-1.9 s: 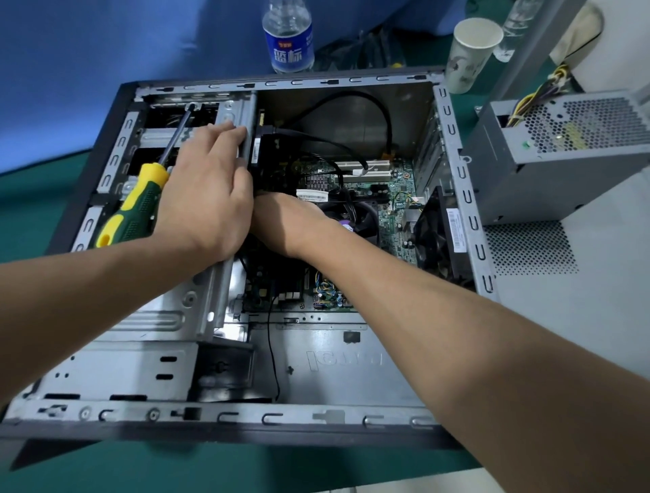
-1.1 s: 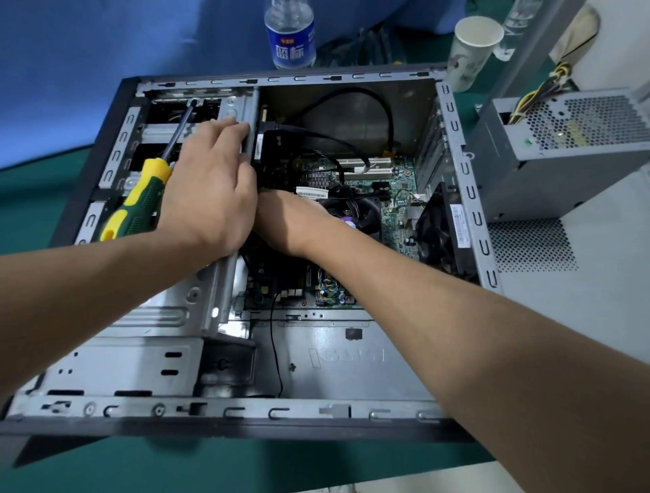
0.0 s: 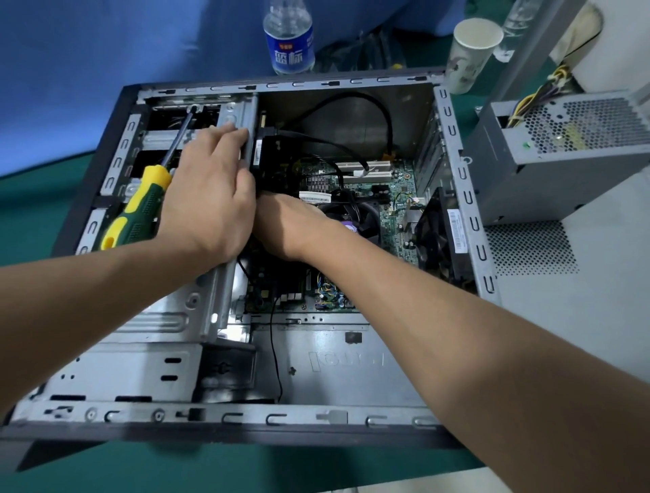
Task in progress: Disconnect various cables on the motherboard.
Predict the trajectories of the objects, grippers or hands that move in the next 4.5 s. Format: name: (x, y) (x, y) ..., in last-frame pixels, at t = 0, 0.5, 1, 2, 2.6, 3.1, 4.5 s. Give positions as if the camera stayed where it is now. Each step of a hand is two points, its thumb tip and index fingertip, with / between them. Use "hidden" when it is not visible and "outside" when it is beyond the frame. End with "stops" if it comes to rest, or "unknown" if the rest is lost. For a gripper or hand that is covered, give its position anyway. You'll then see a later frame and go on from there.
black cable bundle with white label: (315, 197) (329, 149) (320, 161) (324, 160) (327, 178) (340, 179) (314, 188)
left hand: (237, 158)/(236, 125) (242, 164)/(235, 130) (246, 170)/(241, 134) (241, 159)/(239, 132) (240, 168)/(239, 137) (241, 166)/(238, 139) (245, 168)/(241, 135)
right hand: (256, 221)/(250, 221) (299, 198)/(300, 198) (318, 199)/(311, 164) (346, 189)/(324, 180) (343, 216)/(326, 196) (358, 184)/(355, 183) (323, 192)/(308, 189)

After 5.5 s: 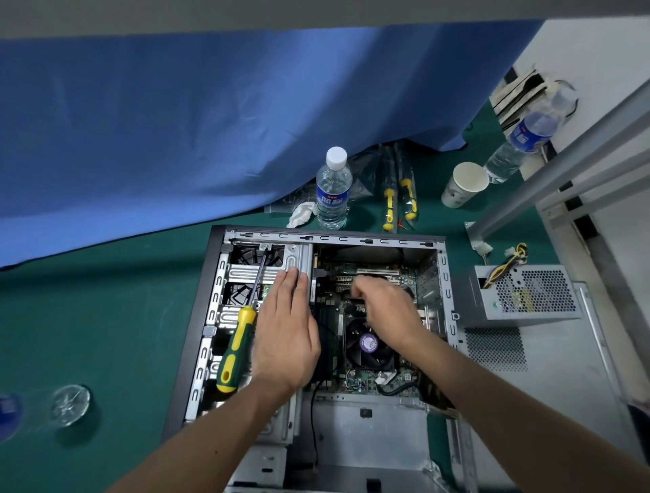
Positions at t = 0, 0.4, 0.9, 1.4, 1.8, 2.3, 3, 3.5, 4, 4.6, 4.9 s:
black cable bundle with white label: (357, 292) (389, 286) (395, 330) (406, 338) (475, 212) (510, 201) (509, 183) (463, 243) (470, 241) stops
left hand: (306, 311)/(300, 275) (306, 310)/(300, 276) (362, 341)/(384, 345) (368, 361)/(377, 347) (314, 335)/(302, 243) (312, 335)/(300, 242) (310, 335)/(298, 243) (311, 336)/(297, 241) (298, 270)/(292, 234) (304, 227)/(298, 223) (305, 227)/(300, 236)
right hand: (376, 301)/(352, 296) (421, 279)/(405, 274) (454, 299)/(425, 304) (428, 358)/(432, 324) (473, 214)/(492, 197) (543, 169)/(546, 171) (514, 166)/(529, 162) (496, 199)/(484, 229) (409, 291)/(417, 264) (414, 295)/(419, 275) (407, 301)/(411, 279)

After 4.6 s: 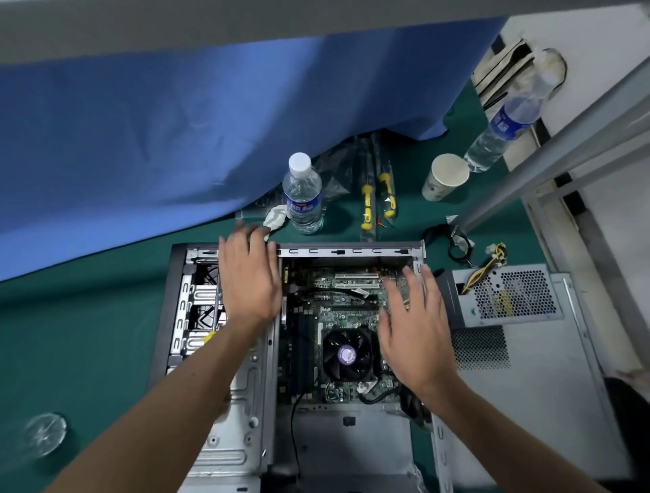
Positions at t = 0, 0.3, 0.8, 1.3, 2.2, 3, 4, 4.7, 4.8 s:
black SATA data cable: (336, 291) (336, 291) (304, 287) (302, 290) (321, 286) (310, 290) (356, 291) (308, 286) (317, 284)
left hand: (270, 242)/(265, 235) (271, 241)/(269, 248) stops
right hand: (390, 306)/(396, 283) (383, 312)/(387, 288) (287, 294)/(290, 283) (290, 294)/(290, 287) (336, 295)/(324, 281) (324, 299)/(311, 291) (326, 296)/(315, 301) (302, 288)/(314, 294) (313, 288)/(321, 301)

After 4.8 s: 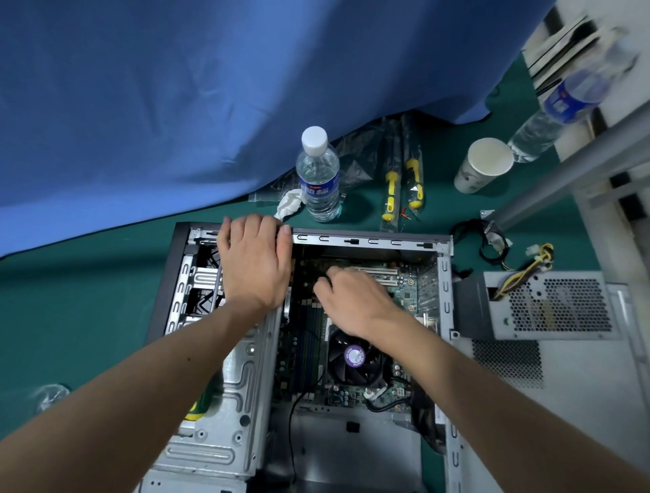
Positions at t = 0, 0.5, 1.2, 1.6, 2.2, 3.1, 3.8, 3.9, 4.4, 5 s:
black SATA data cable: (327, 276) (458, 175) (432, 215) stops
black fan cable with white connector: (384, 408) (384, 408) (384, 408) (384, 408) (384, 408) (384, 408) (393, 408) (395, 408) (401, 408) (393, 409)
left hand: (279, 225)/(275, 236) (279, 226)/(274, 236) (278, 225)/(274, 237) (279, 227)/(276, 238) (278, 226)/(276, 238) (284, 229)/(277, 219) (377, 394)/(393, 381) (379, 393)/(390, 384) (381, 393)/(385, 400) (376, 404)/(379, 404)
right hand: (321, 280)/(330, 295) (468, 171)/(458, 198) (422, 236)/(436, 229) (422, 259)/(438, 228) (424, 271)/(437, 232) (421, 222)/(426, 236) stops

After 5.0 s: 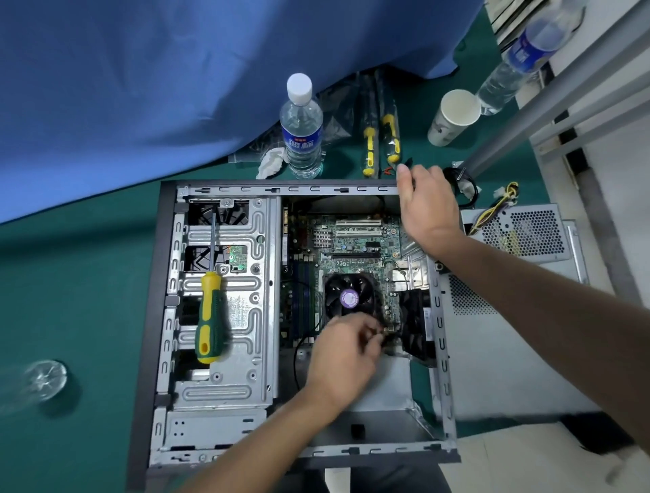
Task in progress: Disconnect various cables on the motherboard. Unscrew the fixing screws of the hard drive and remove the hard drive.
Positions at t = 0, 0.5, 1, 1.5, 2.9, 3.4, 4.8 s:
green and yellow screwdriver: (211, 288) (211, 288) (216, 273) (261, 282) (494, 344) (483, 343) (470, 321)
black fan cable with white connector: (388, 337) (377, 352) (379, 355) (379, 355) hidden hidden hidden
left hand: (373, 334)/(376, 333) (340, 346)/(335, 344) (256, 302)/(250, 273) (271, 304)/(262, 253) (391, 352)/(384, 338) (397, 340)/(383, 325) (409, 341)/(399, 333)
right hand: (405, 165)/(407, 183) (406, 163)/(407, 181) (405, 168)/(412, 175) (390, 308)/(388, 288) (499, 386)/(496, 372) (474, 374)/(481, 371) (500, 327)/(486, 330)

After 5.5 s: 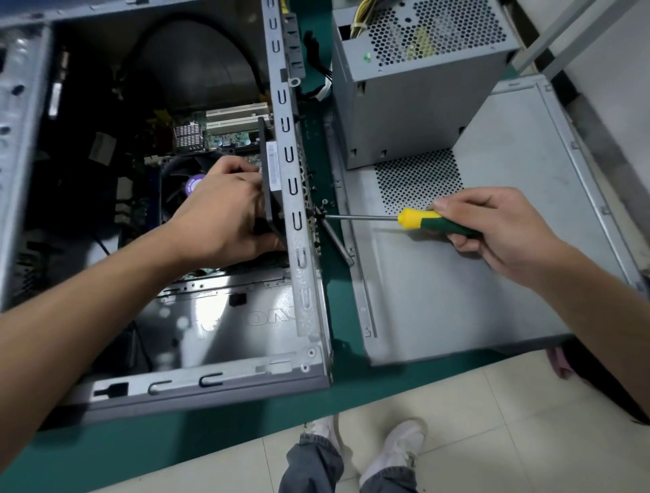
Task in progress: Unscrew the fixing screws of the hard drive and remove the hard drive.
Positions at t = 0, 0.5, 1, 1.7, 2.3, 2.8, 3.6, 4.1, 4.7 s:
right hand: (436, 203)/(429, 213) (436, 199)/(432, 215) (436, 198)/(429, 217) (433, 197)/(432, 218) (438, 194)/(433, 215) (436, 202)/(432, 211) (435, 183)/(432, 210) (441, 181)/(445, 209) (451, 178)/(457, 194)

